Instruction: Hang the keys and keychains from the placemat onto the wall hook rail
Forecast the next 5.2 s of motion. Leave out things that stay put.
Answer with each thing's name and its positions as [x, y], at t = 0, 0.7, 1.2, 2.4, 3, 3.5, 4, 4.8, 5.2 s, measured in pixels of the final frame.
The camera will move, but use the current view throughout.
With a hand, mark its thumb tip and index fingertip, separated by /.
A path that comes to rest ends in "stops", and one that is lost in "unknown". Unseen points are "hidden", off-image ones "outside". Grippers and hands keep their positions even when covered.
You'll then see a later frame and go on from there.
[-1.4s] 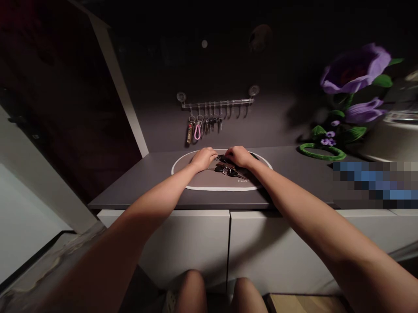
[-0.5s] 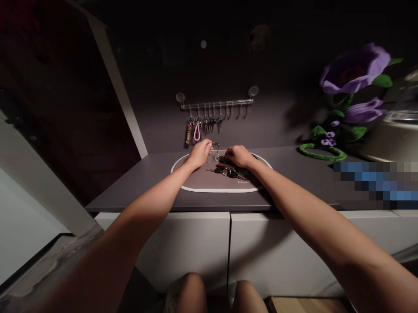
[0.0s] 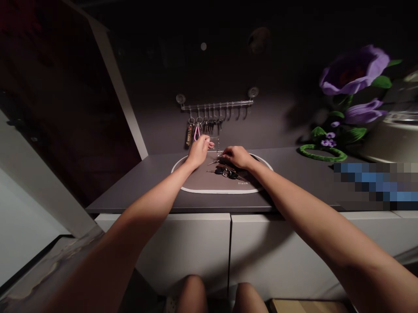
dark keys with metal clip: [219, 156] [219, 154] [223, 149] hidden [227, 125] [226, 128] stops
left hand: [209, 139]/[211, 141] [203, 133]/[206, 134] [203, 138]/[205, 140] [218, 154]/[221, 158] [219, 153]/[222, 157] [220, 155]/[223, 158] [221, 158]/[224, 157] [222, 164]/[224, 165] [216, 153]/[216, 155]
right hand: [223, 156]/[222, 156] [220, 153]/[220, 154] [224, 140]/[225, 143] unknown

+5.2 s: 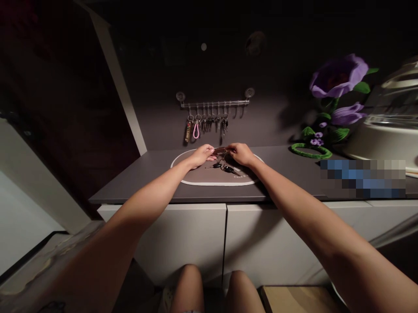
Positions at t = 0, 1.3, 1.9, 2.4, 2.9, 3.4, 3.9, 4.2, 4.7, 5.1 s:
black keys with brown strap: [223, 163] [222, 149] [227, 147] [222, 151] [222, 147] [233, 129] [231, 124] stops
left hand: [214, 149]/[214, 151] [202, 140]/[205, 139] [212, 151]/[212, 154] [218, 144]/[218, 146] [218, 143]/[218, 144] [217, 144]/[218, 147] [218, 147]/[219, 150] [217, 147]/[218, 150] [219, 147]/[220, 149] [228, 145]/[230, 145]
right hand: [229, 151]/[224, 150] [224, 143]/[226, 145] [230, 137]/[231, 140] [222, 142]/[223, 145] [223, 141]/[224, 144] [235, 114]/[234, 121] [234, 109]/[232, 116] [234, 113]/[233, 119] [233, 120]/[234, 119] [241, 132]/[240, 132]

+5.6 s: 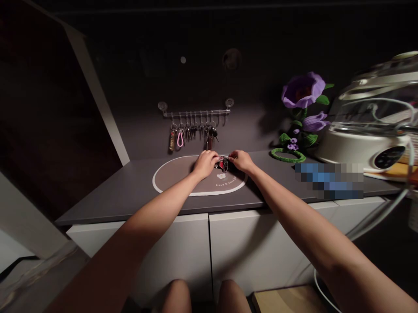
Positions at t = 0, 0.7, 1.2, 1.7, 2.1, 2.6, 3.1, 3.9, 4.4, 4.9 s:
green-black fob keychain with cord loop: [227, 163] [224, 162] [223, 155] [222, 154] [219, 154] [216, 158] [216, 164] [224, 138] [222, 132] [221, 135]
left hand: [218, 157]/[220, 158] [216, 156]/[218, 156] [212, 152]/[216, 148] [211, 149]/[213, 151] [208, 143]/[209, 145] [208, 142]/[208, 144] [215, 145]/[213, 148] [209, 146]/[210, 145] stops
right hand: [229, 158]/[228, 157] [226, 156]/[226, 155] [224, 150]/[223, 147] [226, 147]/[224, 144] [223, 148]/[222, 145] [219, 152]/[219, 149] [217, 152]/[215, 151] [224, 121]/[225, 128] [225, 118]/[223, 122] [224, 122]/[223, 126]

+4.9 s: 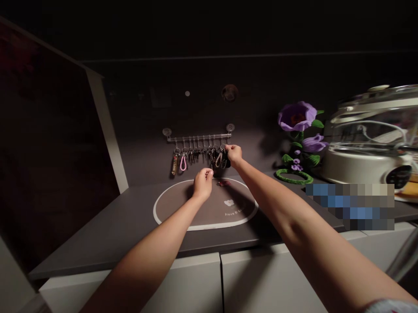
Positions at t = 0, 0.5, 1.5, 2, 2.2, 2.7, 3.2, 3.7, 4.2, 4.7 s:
small key with red tag: [221, 183] [221, 183] [219, 185] [216, 183] [216, 182] [215, 179] [224, 167] [235, 150] [233, 151] [230, 154]
left hand: [211, 172]/[213, 172] [212, 174]/[214, 174] [213, 182]/[215, 181] [212, 183]/[214, 181] [213, 179]/[214, 179] [210, 174]/[212, 174] [213, 173]/[213, 174] [215, 175]/[216, 176] [215, 176]/[216, 177] [217, 178]/[206, 162]
right hand: [225, 145]/[224, 149] [226, 151]/[225, 148] [219, 182]/[216, 182] [216, 181]/[218, 183] [215, 178]/[216, 180] [215, 176]/[216, 175] [222, 162]/[224, 165] [233, 145]/[233, 145] [231, 148]/[231, 147] unknown

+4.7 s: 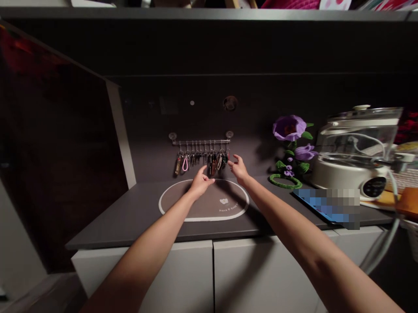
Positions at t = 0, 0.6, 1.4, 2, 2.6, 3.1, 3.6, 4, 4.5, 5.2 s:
brown tag keychain: [178, 165] [178, 165] [180, 165] [193, 163] [196, 155] hidden hidden hidden hidden hidden
pink loop keychain: [185, 163] [185, 163] [185, 163] [189, 164] [192, 155] [195, 145] [187, 185] [175, 197] stops
black keys with brown strap: [214, 163] [214, 163] [214, 163] [208, 165] [208, 159] [205, 150] [209, 186] [215, 190] [210, 193] hidden
green-black fob keychain with cord loop: [221, 162] [221, 162] [221, 162] [217, 162] [217, 156] [213, 147] [218, 180] [229, 187] [226, 190] [226, 190]
small key with red tag: [227, 160] [227, 160] [227, 155] [225, 153] [226, 147] [226, 141] [219, 166] hidden hidden hidden
left hand: [214, 179]/[206, 165] [191, 212]/[181, 178] [187, 157]/[185, 158] [189, 152]/[195, 155] [191, 146]/[195, 146] [191, 139]/[194, 139] [195, 175]/[193, 174] [188, 194]/[189, 186] [188, 189]/[188, 188] [171, 171]/[170, 192]

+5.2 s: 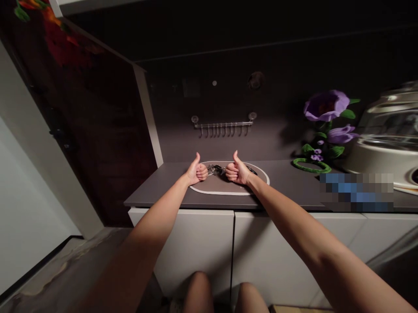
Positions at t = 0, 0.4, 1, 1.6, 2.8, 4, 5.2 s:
brown tag keychain: hidden hidden hidden hidden [210, 164] [203, 155] [196, 143]
left hand: [198, 152]/[197, 170] [206, 149]/[202, 159] [210, 165]/[211, 165] [210, 167]/[213, 167] [208, 161]/[211, 159] [200, 150]/[202, 150] [190, 151]/[192, 150]
right hand: [235, 151]/[238, 168] [226, 146]/[224, 158] [217, 165]/[215, 166] [218, 168]/[214, 168] [214, 154]/[214, 157] [204, 146]/[207, 149] unknown

